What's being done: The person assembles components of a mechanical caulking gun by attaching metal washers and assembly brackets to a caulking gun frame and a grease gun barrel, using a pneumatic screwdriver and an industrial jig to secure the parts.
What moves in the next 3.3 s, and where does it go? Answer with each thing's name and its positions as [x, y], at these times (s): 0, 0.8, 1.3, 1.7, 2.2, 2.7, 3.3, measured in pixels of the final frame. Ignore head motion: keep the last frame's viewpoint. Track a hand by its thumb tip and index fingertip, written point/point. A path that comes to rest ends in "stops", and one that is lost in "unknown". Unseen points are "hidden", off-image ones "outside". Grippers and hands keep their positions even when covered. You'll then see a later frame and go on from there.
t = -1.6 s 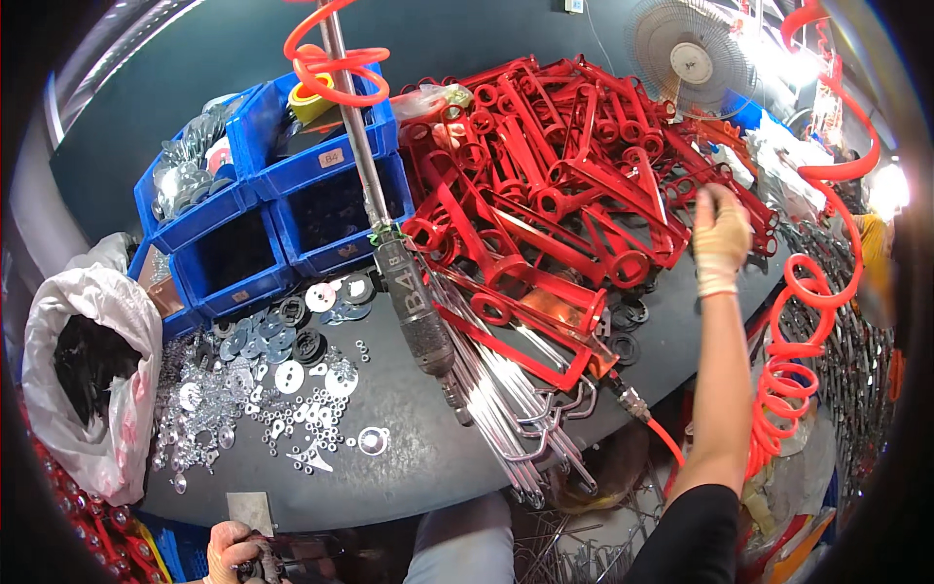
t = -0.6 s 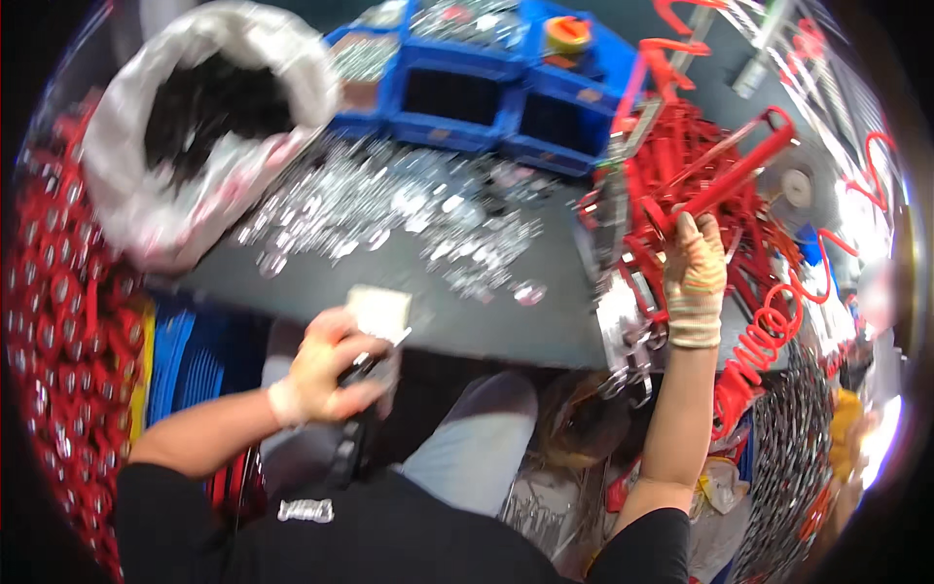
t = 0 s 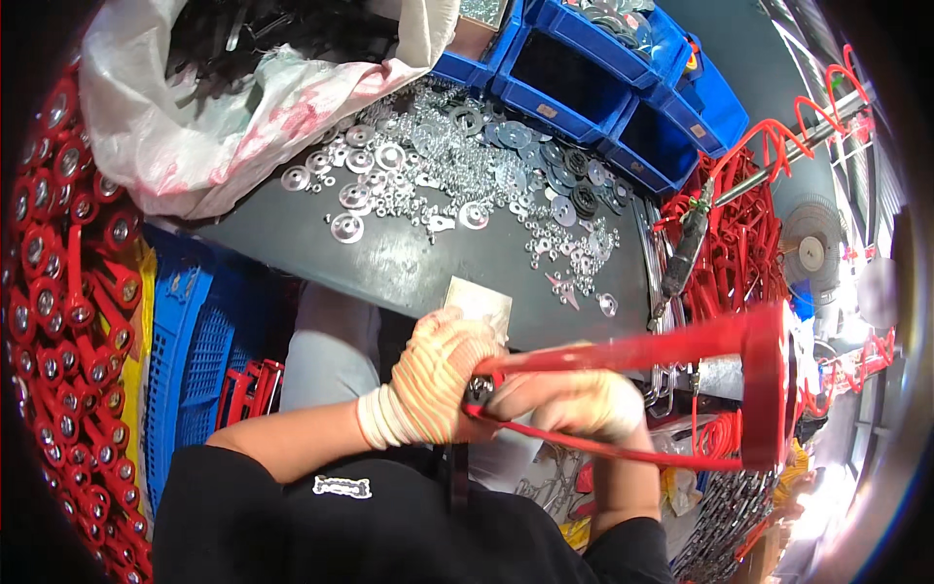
red caulking gun frame: [642, 387] [657, 350] [659, 361] [670, 339] [599, 416] [635, 397] [656, 329]
round metal washer plate: hidden [569, 214] [533, 314] [477, 383] [461, 388] [477, 382] [483, 378]
left hand: [496, 418]/[510, 350] [505, 406]/[500, 337] [496, 405]/[490, 335] [496, 403]/[496, 340] [494, 407]/[477, 355] [491, 416]/[486, 342] [450, 233]/[452, 219]
right hand: [529, 391]/[519, 371] [564, 219]/[576, 209] [552, 308]/[544, 310] [496, 345]/[516, 308] [738, 304]/[737, 307] [686, 319]/[693, 314] [746, 354]/[726, 333]

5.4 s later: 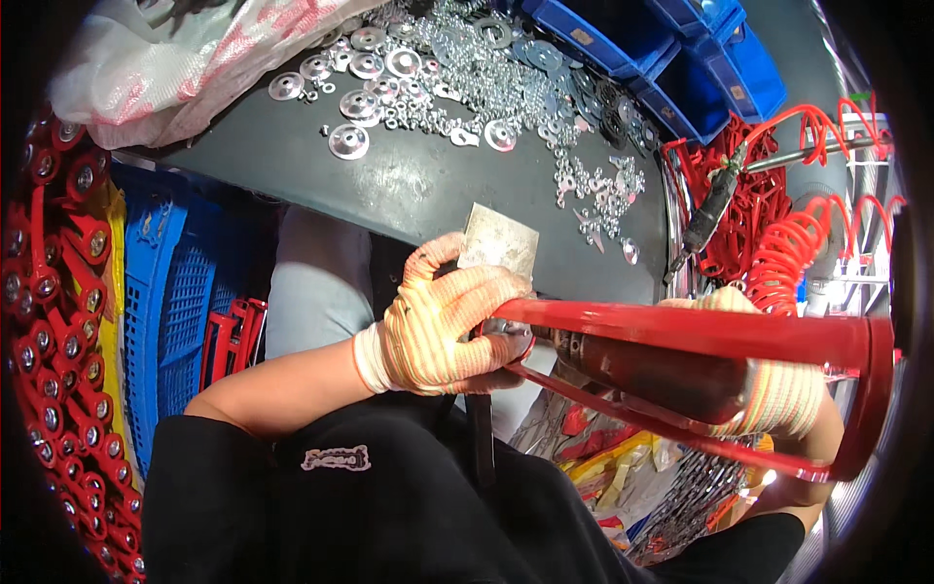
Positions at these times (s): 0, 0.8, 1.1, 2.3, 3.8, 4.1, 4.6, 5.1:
red caulking gun frame: [700, 372] [695, 354] [695, 354] [692, 381] [691, 357] [686, 355] [694, 314] hidden
black caulking gun handle with steel rod: [480, 397] [467, 378] [467, 378] [455, 405] [451, 413] [423, 411] [362, 389] [262, 341]
round metal washer plate: [508, 339] [497, 337] [497, 337] [492, 340] [491, 350] [462, 348] [484, 347] hidden
orange and silver pneumatic screwdriver: [660, 374] [676, 325] [673, 319] [642, 360] [662, 351] [685, 354] [726, 317] [720, 293]
left hand: [508, 375]/[509, 350] [490, 131]/[497, 118] [492, 143]/[512, 165] [520, 358]/[526, 290] [508, 364]/[526, 297] [495, 372]/[505, 293] [496, 356]/[529, 299] [113, 373]/[123, 141]
right hand: [693, 382]/[678, 303] [595, 403]/[594, 296] [632, 372]/[599, 301] [646, 393]/[611, 359] [638, 400]/[626, 355] [742, 479]/[737, 445] [710, 342]/[715, 320] [523, 423]/[517, 400]

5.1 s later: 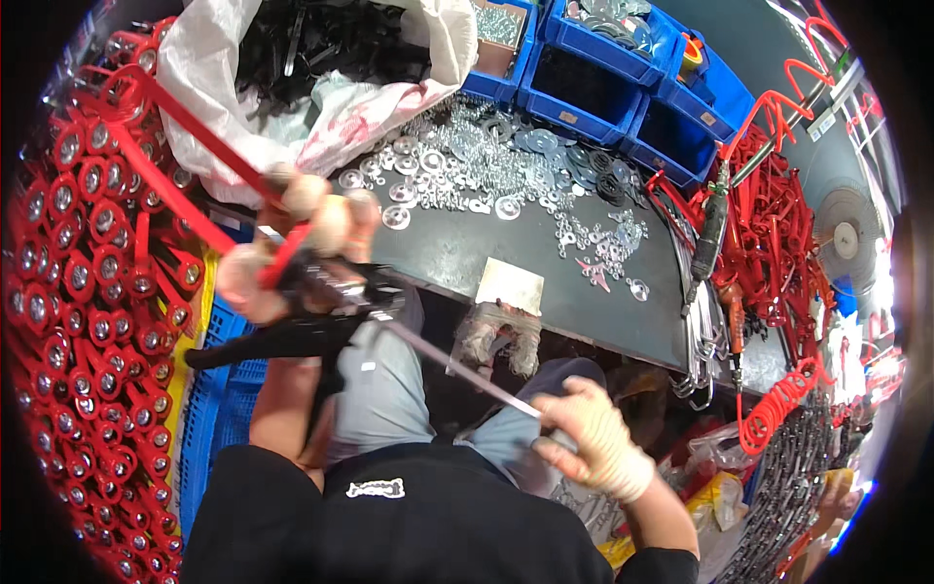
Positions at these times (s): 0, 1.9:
red caulking gun frame: [197, 175] [469, 209]
black caulking gun handle with steel rod: [333, 299] [595, 423]
left hand: [244, 271]/[276, 171] [341, 137]/outside
right hand: [547, 445]/[539, 420] [608, 389]/[572, 374]

